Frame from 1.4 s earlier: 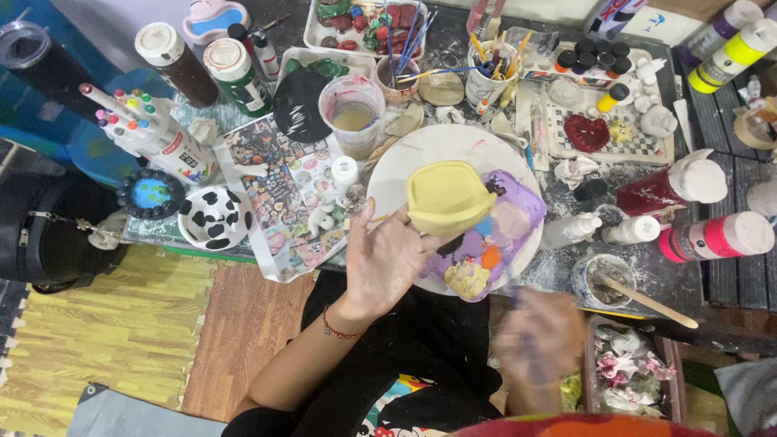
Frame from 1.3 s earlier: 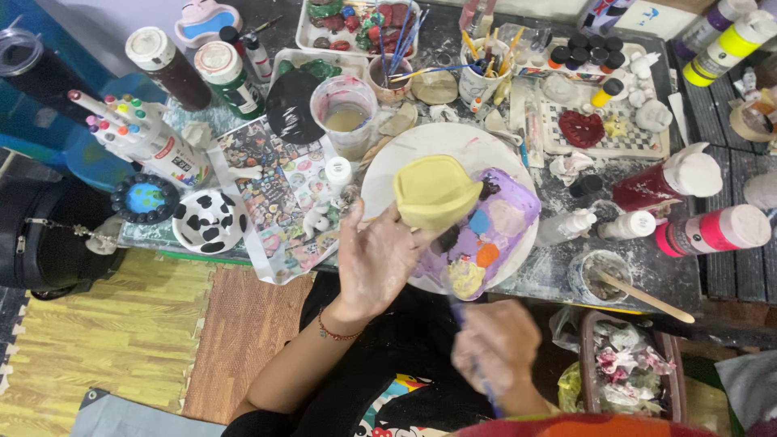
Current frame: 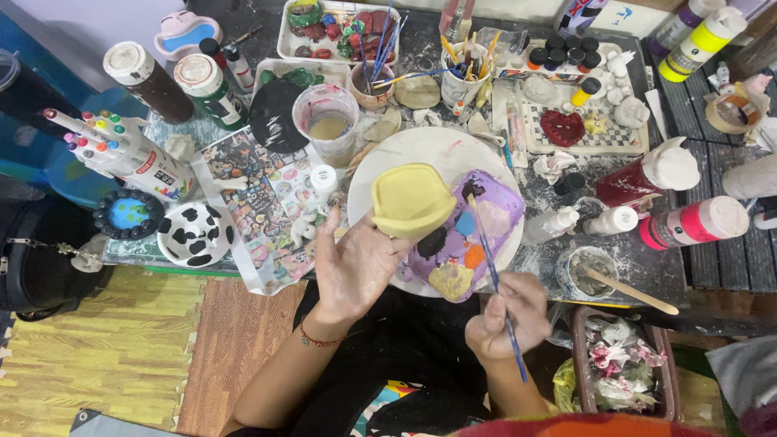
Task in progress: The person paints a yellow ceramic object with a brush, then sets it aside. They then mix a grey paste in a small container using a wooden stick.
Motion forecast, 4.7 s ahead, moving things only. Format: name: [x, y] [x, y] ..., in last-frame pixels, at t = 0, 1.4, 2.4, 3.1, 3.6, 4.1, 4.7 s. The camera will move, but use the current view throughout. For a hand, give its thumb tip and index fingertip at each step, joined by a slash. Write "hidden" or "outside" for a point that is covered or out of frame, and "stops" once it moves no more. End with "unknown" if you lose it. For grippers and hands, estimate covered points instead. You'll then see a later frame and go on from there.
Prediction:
yellow ceramic dish: [412, 200] [430, 191] [438, 198] [420, 193] [423, 189] [414, 178] [409, 175]
blue-handled paintbrush: [497, 285] [568, 306] [553, 308] [486, 320] [489, 303] [507, 306] [512, 295]
left hand: [334, 209]/[408, 192] [347, 209]/[426, 182] [359, 233]/[420, 195] [340, 228]/[409, 178] [334, 219]/[407, 175] [323, 214]/[400, 165] [319, 224]/[390, 168]
right hand: [495, 311]/[492, 301] [548, 301]/[545, 290] [556, 320]/[579, 304] [479, 329]/[484, 320] [489, 316]/[490, 298] [515, 329]/[514, 309] [525, 311]/[544, 299]

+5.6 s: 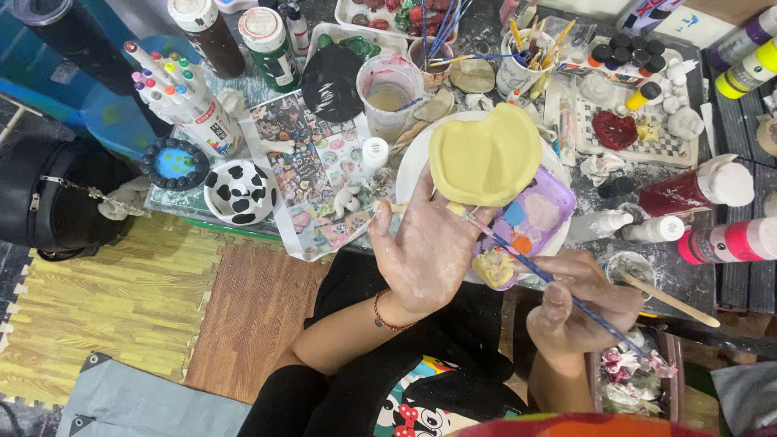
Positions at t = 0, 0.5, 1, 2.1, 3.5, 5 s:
yellow ceramic dish: [486, 155] [486, 161] [486, 163] [480, 154] [472, 156] [482, 179]
blue-handled paintbrush: [548, 279] [566, 264] [576, 259] [545, 307] [569, 279] [581, 313]
left hand: [374, 204]/[449, 142] [373, 211]/[449, 148] [373, 212]/[449, 150] [367, 211]/[451, 140] [378, 225]/[444, 146] [389, 193]/[466, 154]
right hand: [556, 287]/[569, 279] [579, 271]/[601, 267] [586, 260]/[606, 258] [549, 304]/[564, 313] [589, 290]/[599, 289] [603, 331]/[612, 323]

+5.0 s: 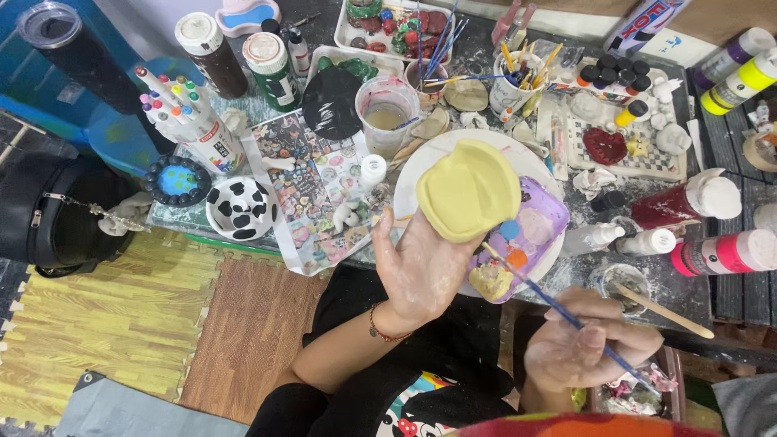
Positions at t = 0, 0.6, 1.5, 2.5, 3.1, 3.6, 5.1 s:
yellow ceramic dish: [469, 191] [471, 211] [466, 217] [465, 216] [468, 217] [470, 223] [470, 230]
blue-handled paintbrush: [569, 318] [567, 301] [522, 312] [525, 293] [516, 288] [560, 305] [546, 320]
left hand: [380, 205]/[453, 167] [383, 216]/[462, 181] [373, 226]/[446, 164] [369, 223]/[450, 169] [371, 221]/[453, 171] [374, 213]/[463, 173] [388, 238]/[453, 187]
right hand: [590, 335]/[600, 327] [564, 305]/[559, 300] [519, 300]/[523, 301] [525, 283]/[522, 283] [512, 272]/[507, 280] [551, 300]/[547, 297] [541, 307]/[541, 307]

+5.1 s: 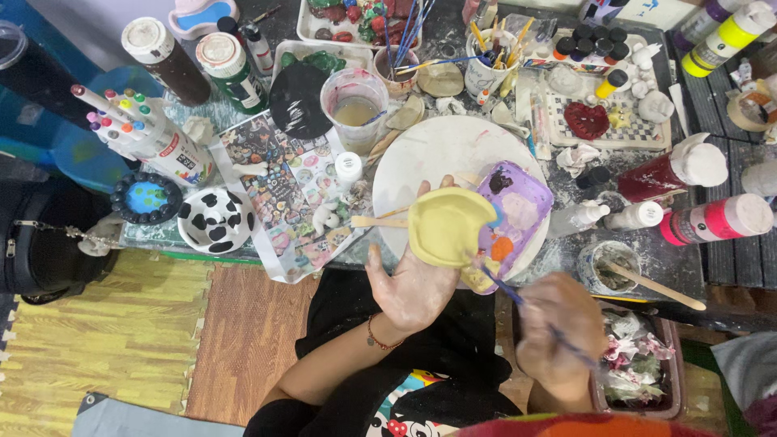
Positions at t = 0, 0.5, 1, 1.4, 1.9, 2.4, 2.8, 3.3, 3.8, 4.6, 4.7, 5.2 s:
yellow ceramic dish: [450, 226] [445, 225] [438, 226] [435, 225] [431, 222] [430, 220] [436, 226] [440, 227] [440, 232] stops
blue-handled paintbrush: [533, 313] [539, 292] [531, 302] [544, 301] [535, 292] [544, 300] [516, 283] [523, 266] [520, 300] [528, 329] [554, 338] [565, 296]
left hand: [365, 243]/[430, 181] [363, 255]/[423, 181] [359, 262]/[414, 180] [357, 262]/[410, 181] [353, 262]/[403, 180] [350, 257]/[403, 178] [353, 256]/[412, 180] [353, 251]/[419, 180] [355, 247]/[425, 178] [361, 250]/[422, 180] stops
right hand: [527, 301]/[528, 300] [523, 272]/[531, 274] [515, 283]/[525, 283] [536, 285]/[534, 280] [531, 294]/[530, 286] [552, 314]/[544, 284] [512, 282]/[510, 268] [525, 272]/[513, 254] [523, 294]/[516, 287] [522, 313]/[520, 307] [537, 319]/[522, 307] [570, 288]/[564, 287]

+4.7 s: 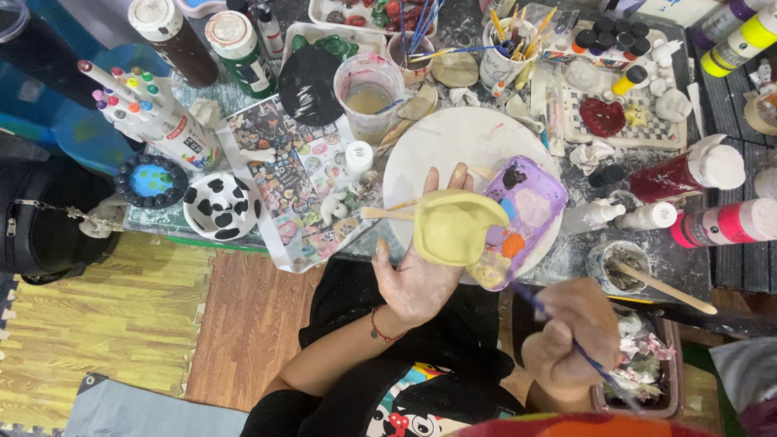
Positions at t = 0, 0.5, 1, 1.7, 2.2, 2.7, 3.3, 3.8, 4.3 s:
yellow ceramic dish: [456, 227] [458, 229] [463, 230] [467, 230] [470, 234] [468, 231] [469, 233] [472, 236] [479, 243]
blue-handled paintbrush: [568, 337] [582, 296] [580, 301] [520, 336] [496, 321] [501, 308] [527, 320] [567, 340] [577, 321]
left hand: [375, 240]/[437, 170] [375, 241]/[438, 170] [375, 227]/[446, 171] [378, 222]/[452, 172] [382, 226]/[456, 174] [380, 221]/[455, 173] [381, 225]/[456, 173] [385, 228]/[459, 175] [391, 221]/[479, 182]
right hand: [553, 318]/[535, 305] [588, 288]/[580, 286] [601, 301]/[589, 294] [504, 327]/[520, 333] [488, 344]/[501, 326] [505, 326]/[510, 320] [536, 336]/[529, 326] [554, 341]/[538, 321] [577, 311]/[568, 312]

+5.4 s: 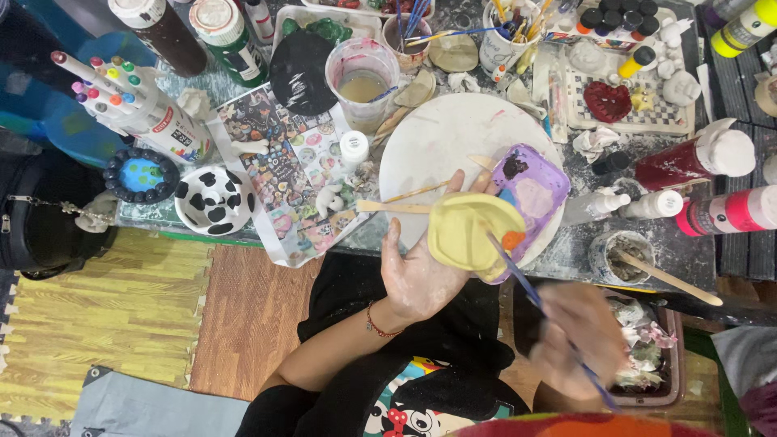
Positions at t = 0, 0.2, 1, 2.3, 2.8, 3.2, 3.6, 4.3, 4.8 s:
yellow ceramic dish: [474, 232] [464, 226] [472, 233] [463, 222] [469, 229] [481, 233] [480, 235] [453, 228] [464, 236]
blue-handled paintbrush: [550, 318] [589, 338] [629, 314] [503, 264] [506, 265] [510, 259] [512, 254] [566, 267] [530, 263]
left hand: [387, 216]/[464, 175] [379, 215]/[453, 170] [386, 199]/[480, 176] [378, 199]/[460, 169] [403, 211]/[467, 175] [444, 240]/[475, 199] [455, 244]/[469, 216] [449, 232]/[456, 215] [459, 238]/[466, 215]
right hand: [552, 323]/[541, 316] [599, 334]/[580, 318] [663, 344]/[637, 325] [515, 243]/[485, 253] [525, 239]/[500, 244] [498, 247]/[490, 231] [499, 244]/[490, 231] [551, 253]/[541, 237] [502, 261]/[509, 237]

